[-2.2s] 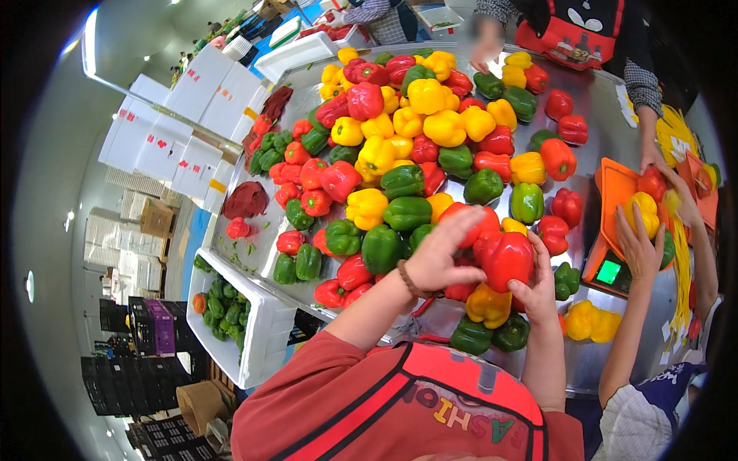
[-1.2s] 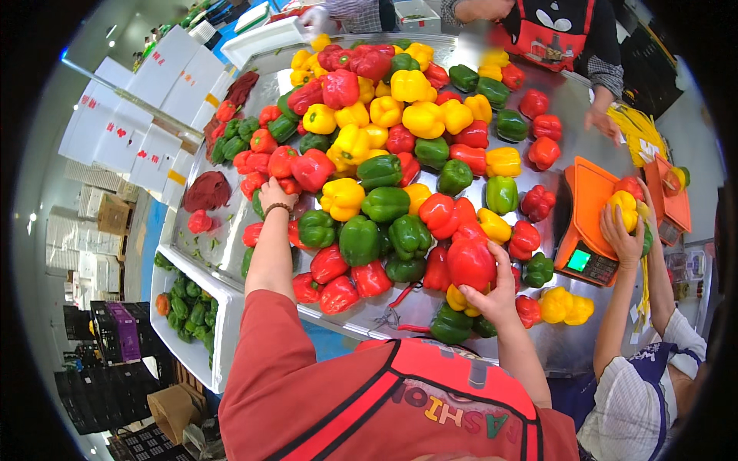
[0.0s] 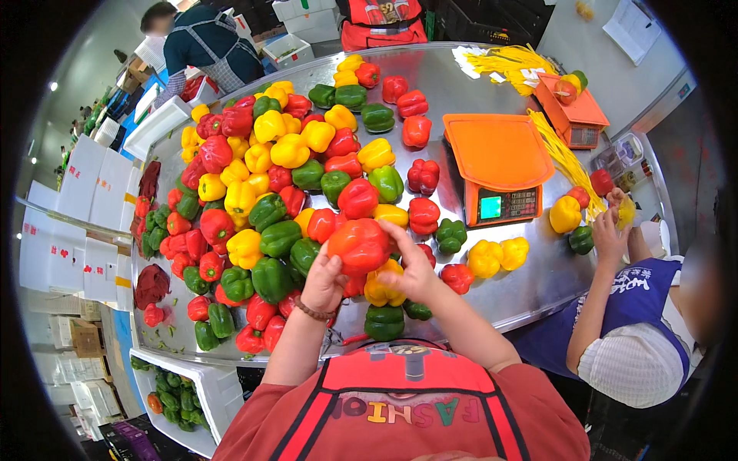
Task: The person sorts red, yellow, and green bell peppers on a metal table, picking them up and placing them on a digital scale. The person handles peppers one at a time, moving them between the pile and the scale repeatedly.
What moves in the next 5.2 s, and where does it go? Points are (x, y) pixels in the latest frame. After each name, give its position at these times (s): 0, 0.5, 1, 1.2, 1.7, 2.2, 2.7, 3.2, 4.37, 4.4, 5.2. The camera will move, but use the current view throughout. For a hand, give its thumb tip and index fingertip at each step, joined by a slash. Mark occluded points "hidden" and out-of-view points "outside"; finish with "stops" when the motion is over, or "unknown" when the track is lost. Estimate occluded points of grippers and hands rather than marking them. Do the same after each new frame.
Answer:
round red bell pepper: (359, 245) (501, 151) (501, 141) stops
yellow bell pepper: (485, 258) (485, 258) (485, 258) (482, 255) (532, 161) (531, 150) stops
small yellow bell pepper: (513, 252) (513, 252) (513, 252) (513, 252) (513, 252) (510, 252) (496, 249) stops
left hand: (336, 257)/(346, 230) (340, 249)/(331, 222) (332, 245)/(320, 221) (344, 250)/(334, 224) (325, 250)/(315, 226) (328, 253)/(321, 230) (377, 278)/(373, 252) (376, 277)/(375, 258) (373, 264)/(371, 246) (374, 264)/(371, 243) (392, 305)/(392, 274)
right hand: (375, 271)/(383, 219) (484, 165)/(511, 140) (480, 269)/(493, 236) (475, 278)/(483, 240) (517, 174)/(544, 151) (514, 245)/(532, 230) (486, 256)/(508, 235) (531, 244)/(548, 231) (476, 232)/(484, 223) (475, 232)/(484, 223) (439, 254)/(450, 222)

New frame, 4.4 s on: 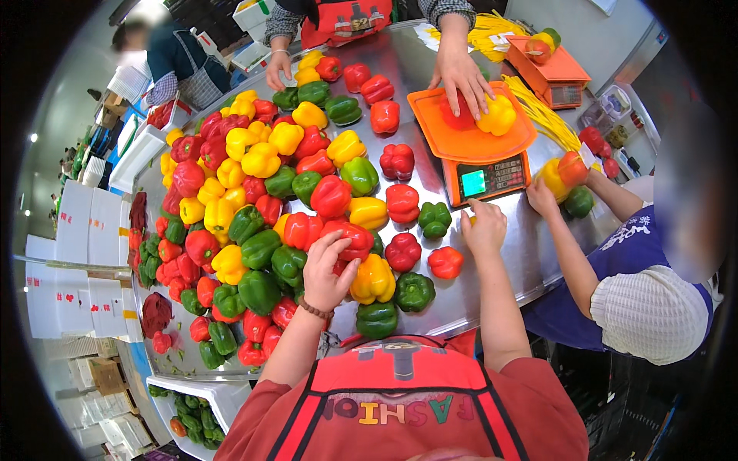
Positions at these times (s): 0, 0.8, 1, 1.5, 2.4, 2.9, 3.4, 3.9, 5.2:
small green bell pepper: (434, 219) (434, 219) (434, 219) (434, 219) (430, 220) (431, 218) (491, 145) (480, 181) (439, 222)
left hand: (357, 262)/(349, 241) (383, 302)/(377, 271) (381, 299)/(377, 271) (382, 299)/(377, 271) (369, 292)/(363, 262) (275, 231)/(257, 212) (288, 234)/(277, 220) (290, 233)/(281, 222) (260, 264)/(255, 241)
right hand: (463, 213)/(470, 202) (427, 241)/(434, 206) (427, 241)/(434, 206) (428, 240)/(435, 207) (428, 240)/(437, 205) (432, 236)/(445, 202) (483, 160)/(505, 133) (488, 194)/(494, 169) (422, 316)/(412, 281)

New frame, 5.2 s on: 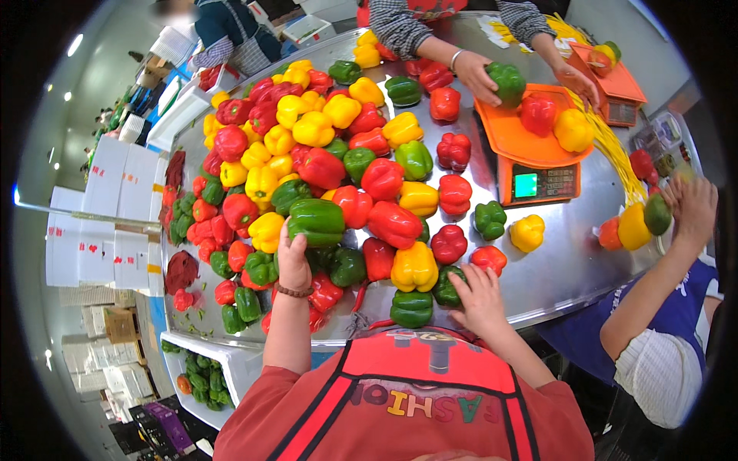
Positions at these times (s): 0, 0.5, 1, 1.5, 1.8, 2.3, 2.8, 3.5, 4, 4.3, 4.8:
long green bell pepper: (316, 221) (321, 221) (326, 222) (404, 257) (395, 251) (386, 227) (289, 221) (297, 215) (309, 216) (311, 216) (315, 215)
round dark green bell pepper: (450, 286) (493, 250) (530, 213) (435, 270) (425, 276) (391, 311) (369, 306) (468, 201) (528, 207) (559, 216) (571, 222)
left hand: (301, 235)/(298, 211) (295, 232)/(299, 210) (305, 236)/(298, 212) (338, 253)/(389, 225) (333, 247)/(382, 222) (330, 234)/(371, 208) (259, 240)/(295, 204) (259, 237)/(291, 206) (268, 236)/(300, 207) (273, 234)/(302, 207) (276, 231)/(306, 207)
right hand: (455, 311)/(453, 274) (494, 275)/(509, 246) (549, 223)/(527, 208) (464, 251)/(434, 246) (448, 256)/(444, 239) (405, 288)/(412, 257) (382, 323)/(369, 297) (495, 208)/(474, 184) (529, 223)/(542, 195) (562, 228)/(569, 209) (580, 230)/(580, 223)

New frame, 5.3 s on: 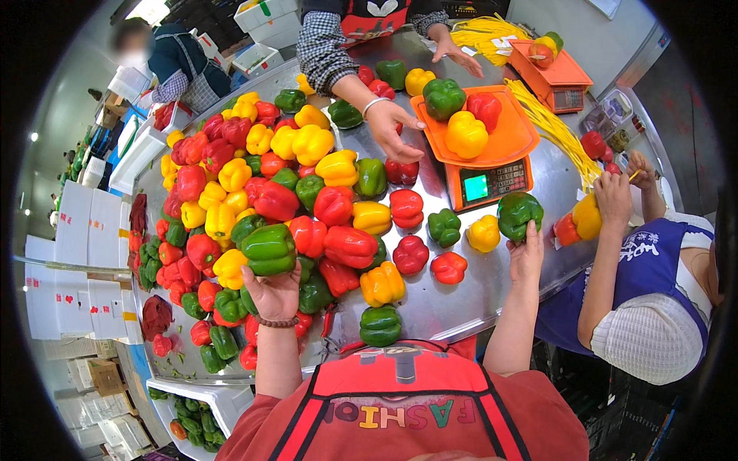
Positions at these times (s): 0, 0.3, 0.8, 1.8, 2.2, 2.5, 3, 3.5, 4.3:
large long red bell pepper: (348, 247) (348, 247) (348, 247) (348, 247) (348, 247) (348, 247) (348, 247) (348, 247) (477, 148)
long green bell pepper: (269, 249) (270, 249) (271, 249) (298, 251) (327, 259) (357, 270) (362, 276) (357, 280) (344, 297)
round dark green bell pepper: (520, 216) (519, 217) (520, 231) (497, 141) (483, 120) stops
left hand: (238, 267)/(267, 239) (239, 267)/(266, 239) (240, 266)/(266, 240) (292, 264)/(288, 240) (335, 281)/(317, 244) (363, 298)/(344, 249) (365, 303)/(351, 256) (353, 303)/(346, 257) (348, 319)/(334, 279)
right hand: (533, 220)/(528, 213) (532, 220)/(527, 214) (525, 224)/(537, 221) (493, 156)/(514, 135) (405, 237)/(409, 187) (370, 301)/(359, 247) (477, 232)/(476, 225) (416, 259)/(420, 233) (469, 167)/(497, 134)

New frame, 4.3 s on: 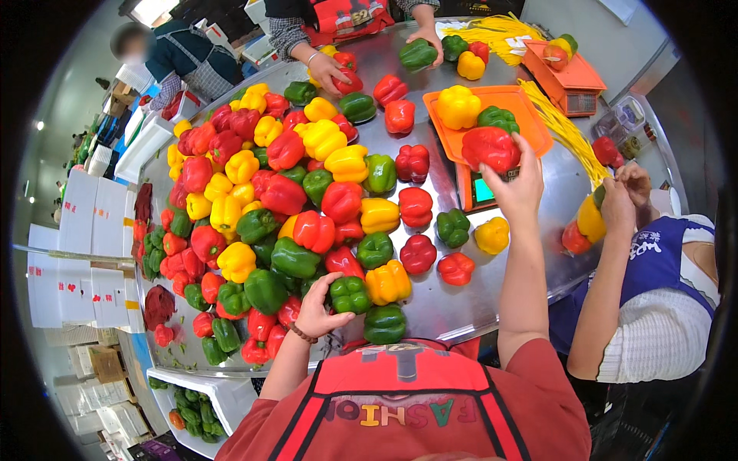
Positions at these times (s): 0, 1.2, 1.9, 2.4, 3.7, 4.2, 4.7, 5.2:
large long red bell pepper: (490, 149) (481, 135) (423, 200) (398, 229) (409, 221) stops
long green bell pepper: (349, 295) (353, 303) (340, 329) stops
tapered red bell pepper: (283, 194) (283, 194) (283, 194) (287, 192) (482, 136) (482, 136) (486, 134) (458, 133)
left hand: (352, 316)/(340, 275) (359, 324)/(345, 283) (323, 274)/(305, 242) (290, 189)/(267, 181) (348, 271)/(345, 247) (363, 280)/(358, 255) (358, 277)/(351, 251) (292, 227)/(277, 206)
right hand: (481, 168)/(511, 136) (492, 194)/(504, 182) (423, 215)/(436, 174) (405, 254)/(411, 221) (503, 217)/(509, 209) (492, 226)/(491, 222) (478, 139)/(503, 115) (464, 139)/(479, 118)

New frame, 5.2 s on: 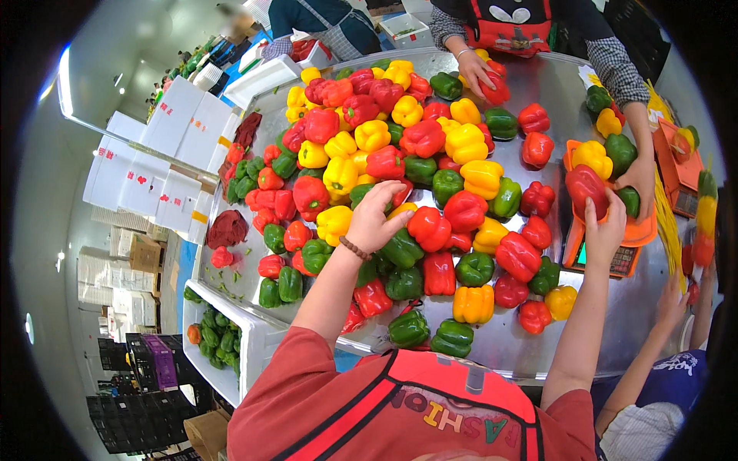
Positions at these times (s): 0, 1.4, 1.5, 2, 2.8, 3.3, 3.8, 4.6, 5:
long green bell pepper: (408, 330) (408, 330) (408, 330) (408, 330) (408, 330) (408, 330) (408, 330) (400, 331) (405, 308)
tapered red bell pepper: (586, 191) (620, 200) stops
large green bell pepper: (619, 152) (619, 152) (619, 152) (619, 152) (619, 152) (618, 149) (580, 216) (313, 293) (319, 309)
left hand: (411, 215)/(404, 189) (403, 237)/(399, 212) (407, 240)/(404, 215) (410, 252)/(408, 226) (406, 252)/(405, 227) (408, 253)/(405, 228) (430, 236)/(456, 228) (289, 299)/(317, 276) (297, 315)/(322, 295)
right hand: (591, 201)/(610, 187) (614, 267)/(629, 264) (605, 280)/(619, 276) (606, 291)/(616, 286) (629, 207)/(640, 201) (609, 154)/(624, 135) (565, 244)/(583, 185) (421, 352)/(402, 328) (420, 327)/(420, 288)

